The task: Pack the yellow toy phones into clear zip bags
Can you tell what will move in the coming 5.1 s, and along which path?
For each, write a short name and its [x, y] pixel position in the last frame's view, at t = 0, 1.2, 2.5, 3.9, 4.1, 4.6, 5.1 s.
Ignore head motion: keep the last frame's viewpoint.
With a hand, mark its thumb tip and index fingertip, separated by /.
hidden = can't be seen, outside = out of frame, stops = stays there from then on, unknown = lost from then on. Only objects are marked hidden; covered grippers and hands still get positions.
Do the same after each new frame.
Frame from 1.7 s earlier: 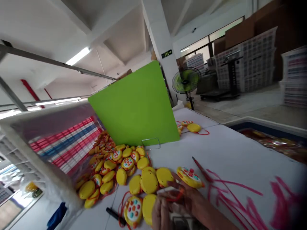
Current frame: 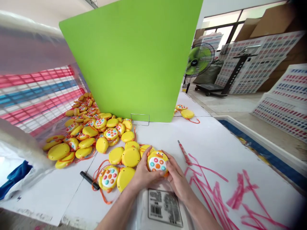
yellow toy phone: [158, 163] [173, 151] [174, 144] stops
yellow toy phone: [145, 151] [149, 153] [155, 160] [160, 165] [160, 166] [160, 166] [157, 167]
left hand: [164, 173]/[151, 147] [154, 161]/[150, 148] [150, 155]/[150, 151] [161, 168]/[153, 150] [157, 164]/[155, 150] [168, 180]/[155, 151] [157, 164]/[155, 154]
right hand: [167, 160]/[162, 152] [180, 155]/[178, 147] [159, 169]/[161, 153] [166, 163]/[163, 155] [164, 163]/[163, 155] [166, 161]/[163, 156] [164, 164]/[161, 155]

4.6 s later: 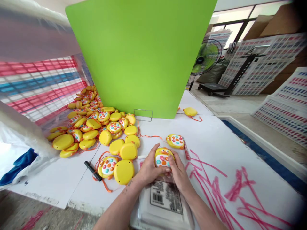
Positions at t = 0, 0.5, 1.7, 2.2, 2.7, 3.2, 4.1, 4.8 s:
yellow toy phone: [164, 158] [162, 159] [151, 146] stops
yellow toy phone: [129, 151] [129, 151] [140, 140] [164, 145] [161, 149] [162, 158] [165, 159] [168, 134]
left hand: [171, 171]/[158, 144] [161, 156]/[159, 148] [145, 152]/[141, 137] [157, 154]/[149, 140] [156, 154]/[151, 141] [155, 153]/[157, 150] [159, 159]/[156, 146] [136, 147]/[138, 136]
right hand: [170, 154]/[166, 150] [168, 157]/[164, 149] [162, 161]/[159, 153] [164, 161]/[164, 146] [166, 158]/[165, 146] [166, 160]/[164, 151] [169, 158]/[165, 150] [174, 152]/[175, 144]

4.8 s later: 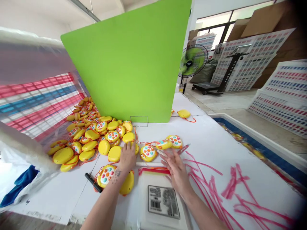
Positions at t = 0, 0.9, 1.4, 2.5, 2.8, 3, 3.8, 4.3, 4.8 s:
yellow toy phone: [132, 149] [155, 164] [155, 163] [157, 166] [157, 166] [158, 166] [167, 149] [171, 151] [171, 151]
yellow toy phone: [129, 137] [129, 137] [129, 137] [129, 137] [129, 137] [129, 137] [129, 137] [135, 136] [154, 161]
left hand: [135, 154]/[135, 143] [159, 173]/[148, 150] [161, 173]/[149, 151] [162, 176]/[151, 152] [161, 174]/[151, 153] [159, 172]/[151, 153] [143, 147]/[140, 137] [137, 135]/[134, 131] [149, 162]/[145, 152]
right hand: [169, 156]/[170, 148] [163, 161]/[159, 154] [162, 161]/[159, 154] [161, 162]/[158, 156] [162, 161]/[158, 156] [162, 161]/[158, 156] [175, 155]/[176, 148] [156, 168]/[151, 164] [163, 161]/[161, 153]

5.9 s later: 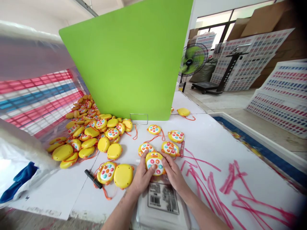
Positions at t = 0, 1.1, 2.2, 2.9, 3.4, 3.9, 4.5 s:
yellow toy phone: [155, 164] [157, 164] [162, 145] [154, 135] stops
yellow toy phone: [123, 176] [123, 176] [123, 176] [143, 154] [156, 157] [152, 157] [154, 161]
left hand: [154, 165]/[149, 151] [162, 175]/[149, 151] [145, 173]/[140, 154] [138, 152]/[136, 144] [154, 164]/[147, 151] [144, 157]/[142, 151] [155, 167]/[147, 150]
right hand: [162, 159]/[158, 153] [161, 161]/[157, 155] [171, 154]/[171, 144] [153, 168]/[152, 154] [161, 158]/[162, 149] unknown

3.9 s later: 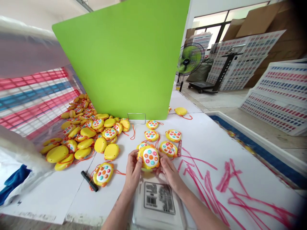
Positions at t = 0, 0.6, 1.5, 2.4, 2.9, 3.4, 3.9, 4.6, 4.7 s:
yellow toy phone: [149, 158] [152, 161] [153, 166] [153, 166] [153, 167] [154, 167] [166, 135] stops
yellow toy phone: [112, 151] [112, 151] [112, 151] [112, 151] [112, 151] [112, 151] [113, 151] [149, 166] [150, 170]
left hand: [142, 158]/[139, 151] [152, 167]/[145, 151] [155, 169]/[145, 150] [158, 175]/[148, 152] [150, 164]/[148, 153] [149, 163]/[149, 154] [118, 154]/[118, 145] [143, 162]/[143, 156] [142, 162]/[143, 157]

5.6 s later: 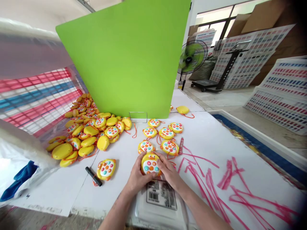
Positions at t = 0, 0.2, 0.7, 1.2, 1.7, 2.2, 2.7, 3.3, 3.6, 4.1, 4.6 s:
yellow toy phone: [151, 165] [151, 166] [150, 168] [153, 167] [155, 167] [153, 169] [155, 168] [153, 175] stops
red utility knife: [181, 146] [181, 146] [181, 146] [181, 146] [181, 146] [181, 146] [181, 146] [182, 139] [183, 137] [164, 154] [161, 162]
left hand: [156, 173]/[147, 152] [150, 166]/[147, 152] [146, 163]/[147, 156] [160, 181]/[145, 151] [148, 165]/[148, 153] [143, 158]/[147, 159] [148, 165]/[149, 156] [155, 173]/[152, 162] [158, 176]/[153, 166] [157, 174]/[154, 165] [157, 172]/[154, 164]
right hand: [157, 159]/[151, 153] [156, 160]/[151, 154] [152, 165]/[150, 156] [158, 159]/[154, 154] [160, 158]/[154, 155] [158, 160]/[153, 156] [160, 158]/[155, 155] [174, 142]/[173, 139] [179, 137]/[182, 136] [164, 157]/[160, 154] [162, 165]/[156, 164]

